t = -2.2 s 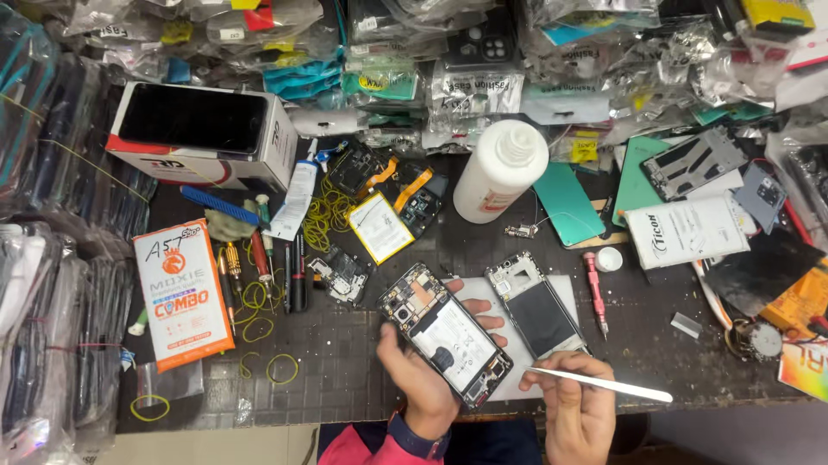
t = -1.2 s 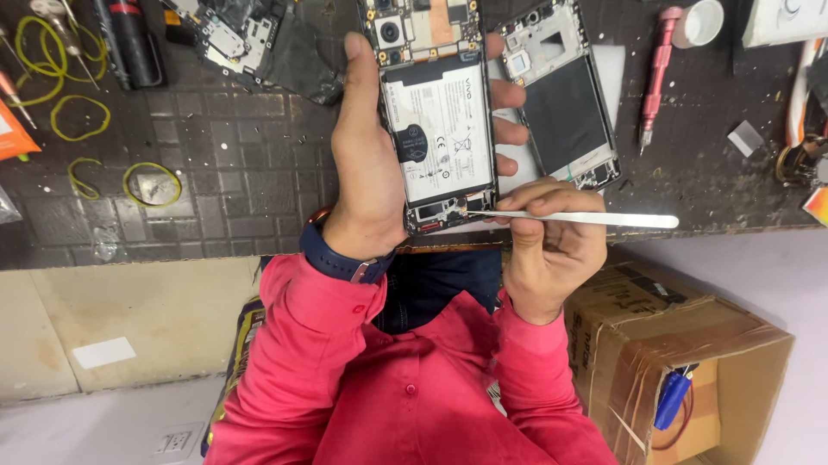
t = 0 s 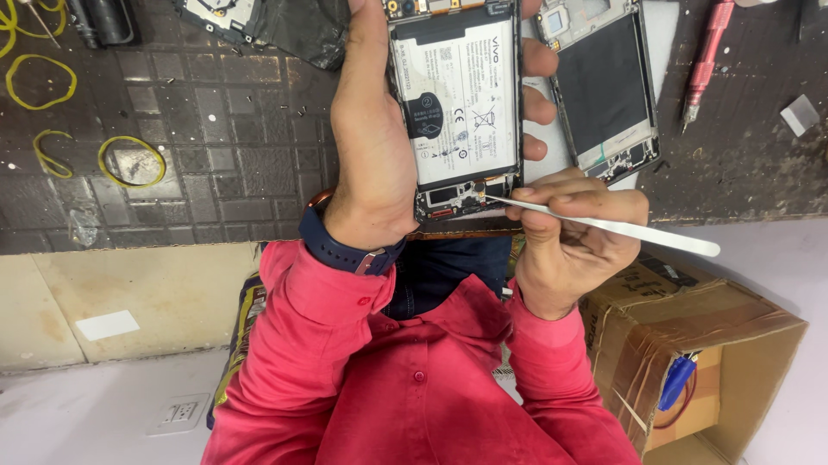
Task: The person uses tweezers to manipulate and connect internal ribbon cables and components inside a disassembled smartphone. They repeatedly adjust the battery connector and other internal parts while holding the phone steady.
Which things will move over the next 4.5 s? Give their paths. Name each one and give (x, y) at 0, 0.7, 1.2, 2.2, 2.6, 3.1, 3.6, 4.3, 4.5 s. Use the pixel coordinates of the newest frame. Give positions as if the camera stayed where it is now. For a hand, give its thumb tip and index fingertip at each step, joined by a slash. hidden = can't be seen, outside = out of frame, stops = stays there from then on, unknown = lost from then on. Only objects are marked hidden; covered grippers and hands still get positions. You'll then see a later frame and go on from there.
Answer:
opened Vivo smartphone with white battery: (457, 85) (455, 80) (458, 79) (458, 80) (450, 56) (458, 59) (463, 70) (456, 85) (456, 86)
metal tweezers: (605, 225) (614, 237) (645, 228) (693, 237) (684, 243) (689, 252) (598, 266) (596, 247) (595, 248)
left hand: outside/(507, 30) outside/(506, 26) outside/(520, 15) outside/(524, 27) outside/(522, 10) outside/(528, 7) outside/(524, 20) outside/(508, 20) outside/(509, 19)
right hand: (533, 208)/(566, 206) (548, 223)/(590, 210) (614, 224)/(628, 201) (677, 237)/(669, 187) (672, 236)/(672, 217) (711, 250)/(703, 225) (596, 254)/(619, 242) (577, 243)/(595, 227) (575, 245)/(593, 228)

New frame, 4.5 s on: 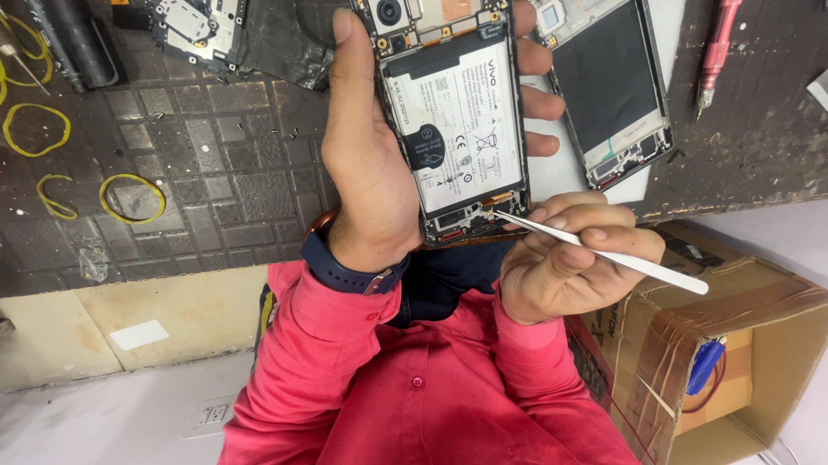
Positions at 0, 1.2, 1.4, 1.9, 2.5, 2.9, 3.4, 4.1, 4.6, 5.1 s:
opened Vivo smartphone with white battery: (446, 107) (440, 106) (434, 100) (432, 93) (436, 103) (445, 107) (445, 110) (448, 111) (451, 112) (456, 112)
metal tweezers: (602, 251) (594, 241) (602, 244) (750, 94) stops
thin metal prying blade: (820, 89) (820, 89) (820, 89) outside (693, 165) (588, 227) (506, 219) (505, 222) stops
left hand: (327, 29)/(495, 36) (320, 23)/(487, 33) (318, 21)/(491, 22) (323, 19)/(498, 15) (317, 22)/(485, 34) (325, 27)/(493, 41) (326, 29)/(488, 48) (328, 39)/(491, 58) (336, 40)/(495, 58) (343, 38)/(498, 60)
right hand: (578, 255)/(598, 233) (563, 245)/(585, 228) (578, 248)/(596, 230) outside (769, 200)/(774, 199) (587, 231)/(628, 225) (532, 195)/(524, 201) (509, 202)/(532, 213) (518, 204)/(530, 212) (506, 214)/(529, 220)

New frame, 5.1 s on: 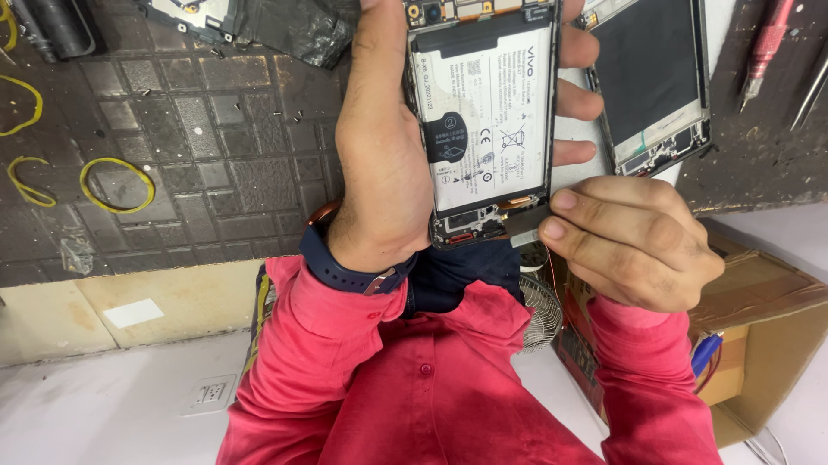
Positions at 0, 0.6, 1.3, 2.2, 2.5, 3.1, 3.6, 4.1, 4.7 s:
right hand: (529, 211)/(556, 220) (532, 214)/(556, 220) (534, 216)/(554, 232) (532, 219)/(547, 230) (542, 221)/(548, 236) (536, 224)/(543, 233) (539, 221)/(535, 237) stops

